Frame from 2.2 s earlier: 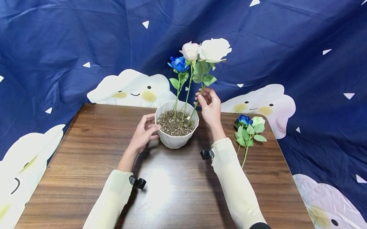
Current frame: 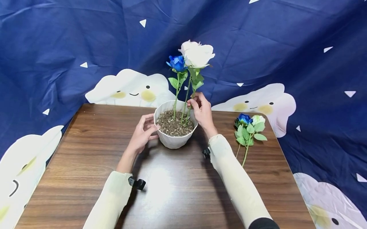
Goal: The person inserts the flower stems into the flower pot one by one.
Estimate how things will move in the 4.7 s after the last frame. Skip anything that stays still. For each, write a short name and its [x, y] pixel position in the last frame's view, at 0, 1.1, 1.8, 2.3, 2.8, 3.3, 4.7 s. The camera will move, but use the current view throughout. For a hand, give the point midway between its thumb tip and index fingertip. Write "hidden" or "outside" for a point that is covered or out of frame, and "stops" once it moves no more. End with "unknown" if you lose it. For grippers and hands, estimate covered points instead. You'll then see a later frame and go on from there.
right hand: [195, 99] [200, 101] [219, 112] [234, 117] [251, 125] [259, 136] [253, 142]

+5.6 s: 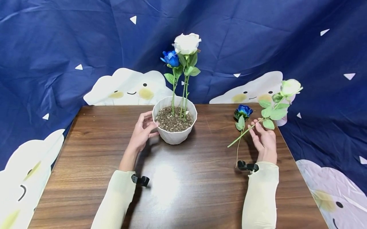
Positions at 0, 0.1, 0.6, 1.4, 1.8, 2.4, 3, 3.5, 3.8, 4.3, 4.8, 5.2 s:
pale green rose: [270, 113] [269, 111] [269, 105] [265, 96] [261, 93] [254, 86] [243, 83] [230, 81] [220, 81] [208, 80] [193, 80] [179, 77]
right hand: [261, 121] [261, 120] [260, 114] [253, 107] [249, 103] [241, 95] [228, 91] [214, 92] [205, 93] [196, 95] [186, 98] [178, 96]

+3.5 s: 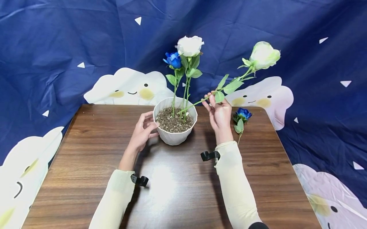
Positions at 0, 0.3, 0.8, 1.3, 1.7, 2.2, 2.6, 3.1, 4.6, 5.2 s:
pale green rose: [231, 83] [222, 83] [210, 82] [195, 82] [182, 78] [173, 76] [169, 76] [165, 78] [159, 77] [159, 77]
right hand: [215, 94] [207, 95] [197, 96] [187, 99] [179, 97] [174, 96] [171, 98] [170, 99] [175, 99] [197, 100]

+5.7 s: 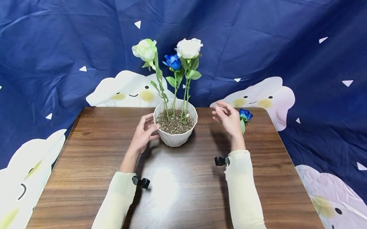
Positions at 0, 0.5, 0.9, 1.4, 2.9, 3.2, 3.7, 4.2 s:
blue rose with thin brownish stem: [243, 127] [243, 127] [243, 127] [241, 127] [250, 122] [252, 119] [254, 114] [255, 110]
right hand: [220, 105] [237, 115] [246, 127] [246, 138] [245, 135] [245, 131] [245, 125] [244, 121]

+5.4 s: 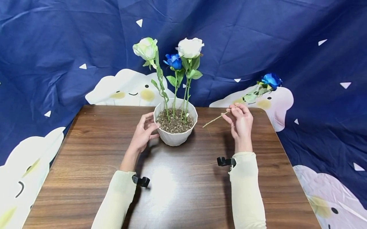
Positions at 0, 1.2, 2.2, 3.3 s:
blue rose with thin brownish stem: [251, 96] [227, 85] [198, 87] [178, 87]
right hand: [237, 106] [214, 99] [192, 100] [180, 104]

